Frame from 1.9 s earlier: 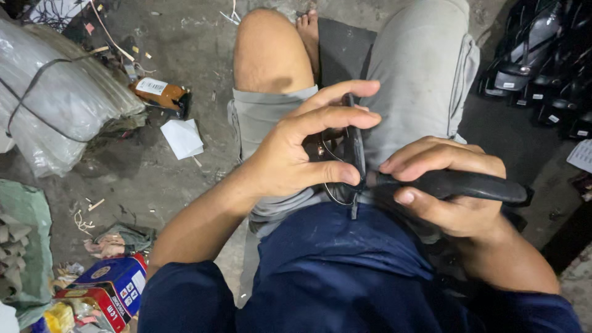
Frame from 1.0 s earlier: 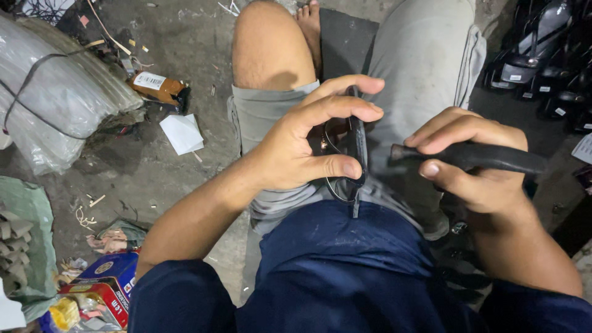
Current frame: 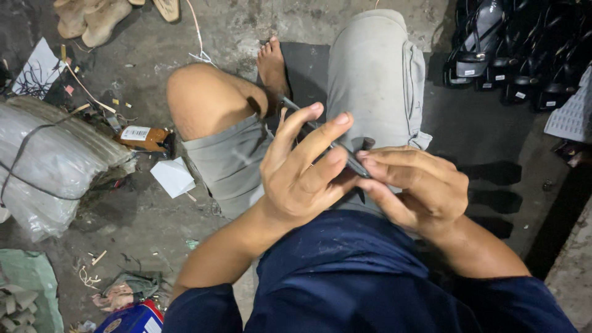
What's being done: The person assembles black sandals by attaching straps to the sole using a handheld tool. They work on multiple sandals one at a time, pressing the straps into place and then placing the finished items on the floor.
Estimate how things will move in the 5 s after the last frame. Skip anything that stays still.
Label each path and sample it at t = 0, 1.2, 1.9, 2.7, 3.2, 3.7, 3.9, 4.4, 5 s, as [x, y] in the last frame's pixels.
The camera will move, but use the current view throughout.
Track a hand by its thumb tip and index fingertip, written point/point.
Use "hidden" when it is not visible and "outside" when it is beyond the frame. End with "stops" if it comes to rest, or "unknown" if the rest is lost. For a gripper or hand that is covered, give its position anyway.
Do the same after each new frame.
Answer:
black thong sandal: [328, 141] [439, 71] [452, 69] [536, 66] [522, 35] stops
left hand: [370, 172]/[341, 147] [226, 53]/[205, 40] [244, 43]/[225, 33] [228, 58]/[208, 43] [239, 47]/[214, 34] outside outside outside outside
right hand: [360, 180]/[372, 164] [415, 120]/[423, 121] [439, 105]/[453, 93] [525, 76]/[534, 74] [539, 42]/[572, 20] outside outside outside outside

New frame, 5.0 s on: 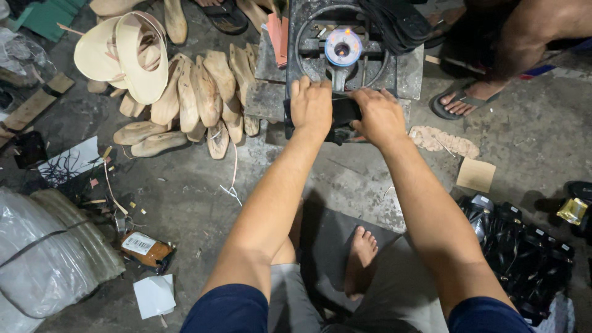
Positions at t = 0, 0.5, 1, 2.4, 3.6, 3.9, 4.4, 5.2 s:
black rubber outsole: [342, 111] [337, 108] [341, 114] [329, 127] [346, 97] [350, 100] [352, 106] [352, 106]
black rubber outsole: hidden hidden hidden [395, 69] [420, 79] [394, 61] [365, 54] [360, 73]
left hand: [325, 102]/[324, 91] [325, 114]/[326, 117] [325, 123]/[330, 112] [315, 137]/[324, 94] [329, 119]/[304, 72] [338, 114]/[310, 68] [330, 101]/[320, 68] [336, 106]/[328, 88]
right hand: [352, 125]/[348, 94] [350, 123]/[350, 102] [350, 125]/[355, 116] [430, 74]/[417, 76] [427, 69]/[429, 56] [384, 72]/[418, 47] [376, 82]/[406, 51] [401, 92]/[431, 58]

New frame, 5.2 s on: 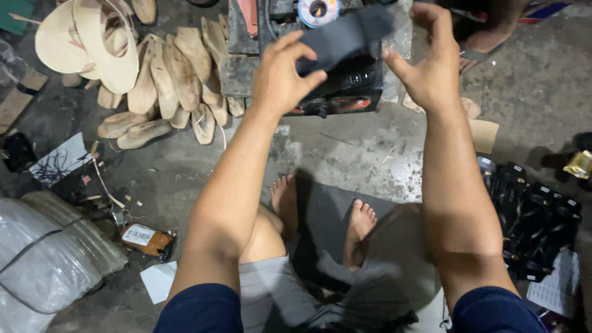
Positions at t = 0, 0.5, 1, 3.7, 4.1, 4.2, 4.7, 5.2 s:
black rubber outsole: [342, 39] [307, 22] [431, 131] [420, 250] stops
black thong sandal with gold ornament: hidden hidden hidden hidden [394, 31] [391, 48] [366, 245] [368, 269]
left hand: [321, 78]/[310, 59] [294, 54]/[277, 49] [385, 108]/[387, 108] [413, 168]/[394, 137] [407, 149]/[377, 112] [385, 114]/[338, 80] [364, 210]/[369, 175] [368, 239]/[372, 206]
right hand: [387, 56]/[417, 15] [399, 54]/[423, 12] outside unknown

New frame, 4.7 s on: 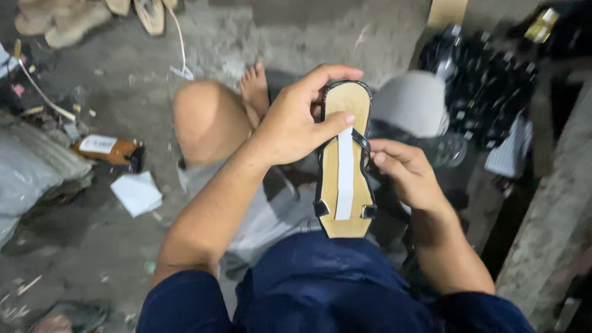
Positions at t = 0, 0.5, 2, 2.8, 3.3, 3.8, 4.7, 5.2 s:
black rubber outsole: [426, 150] [426, 150] [426, 150] [443, 181] [336, 215] [337, 209] [365, 199] [391, 161]
black thong sandal with gold ornament: [345, 159] [348, 182] [315, 153] [338, 182] [336, 167] [337, 167] [330, 177] [382, 145]
left hand: [347, 117]/[354, 74] [351, 149]/[356, 111] [280, 101]/[271, 71] [298, 163]/[319, 127] [311, 183]/[337, 145] [321, 189]/[337, 150] [341, 184]/[340, 161] [302, 177]/[295, 144]
right hand: [377, 157]/[363, 148] [359, 162]/[360, 166] [409, 169]/[405, 160] [466, 191]/[471, 168] [373, 192]/[377, 171] [369, 191]/[376, 169] [362, 199]/[367, 174] [428, 179]/[435, 169]

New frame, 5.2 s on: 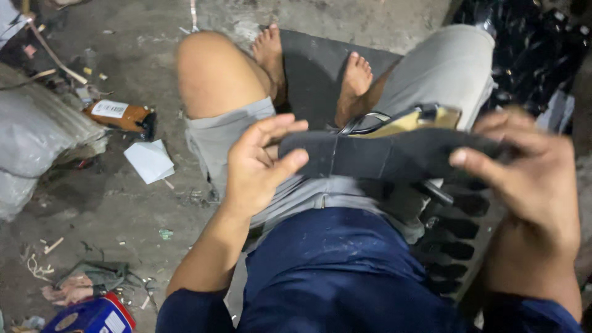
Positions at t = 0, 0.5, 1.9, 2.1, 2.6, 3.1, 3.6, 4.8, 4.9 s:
black rubber outsole: [388, 155] [386, 169] [373, 174] [373, 177] [360, 163] [370, 169] [380, 130] [380, 138] [380, 142]
black thong sandal with gold ornament: [398, 123] [373, 135] [379, 144] [372, 150] [362, 132] [370, 153] [378, 147] stops
left hand: [305, 158]/[298, 121] [370, 200]/[351, 150] [365, 166]/[354, 151] [364, 173]/[361, 148] [342, 139]/[345, 122] [347, 133]/[345, 121] [349, 142]/[340, 113] [414, 159]/[408, 147] [415, 162]/[408, 149]
right hand: [450, 163]/[460, 150] [412, 141]/[420, 123] [418, 150]/[423, 146] [413, 161]/[419, 152] [392, 138]/[400, 123] [408, 146]/[402, 123] [400, 159]/[413, 136] [433, 165]/[432, 151] [437, 169]/[429, 151]

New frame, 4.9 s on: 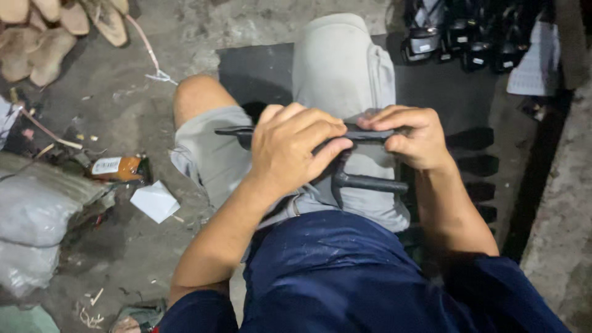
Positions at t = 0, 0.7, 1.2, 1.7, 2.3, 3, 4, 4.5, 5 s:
black rubber outsole: [314, 132] [386, 165] [429, 199] [374, 174] [330, 159] [332, 155] hidden hidden hidden
black thong sandal with gold ornament: [314, 138] [389, 158] [399, 234] [323, 215] [315, 183] [314, 196] [309, 104] [292, 134] [296, 135]
left hand: [349, 143]/[338, 132] [379, 175]/[380, 150] [406, 256]/[404, 218] [329, 221]/[305, 204] [309, 202]/[296, 180] [313, 200]/[307, 188] [308, 160]/[302, 151] [283, 146]/[289, 136] [297, 156]/[299, 149]
right hand: [382, 142]/[372, 126] [419, 172]/[406, 152] [426, 279]/[433, 248] [347, 238]/[342, 206] [329, 189]/[327, 164] [320, 197]/[323, 186] [333, 164]/[329, 157] [330, 168]/[321, 160] [327, 167]/[320, 169]

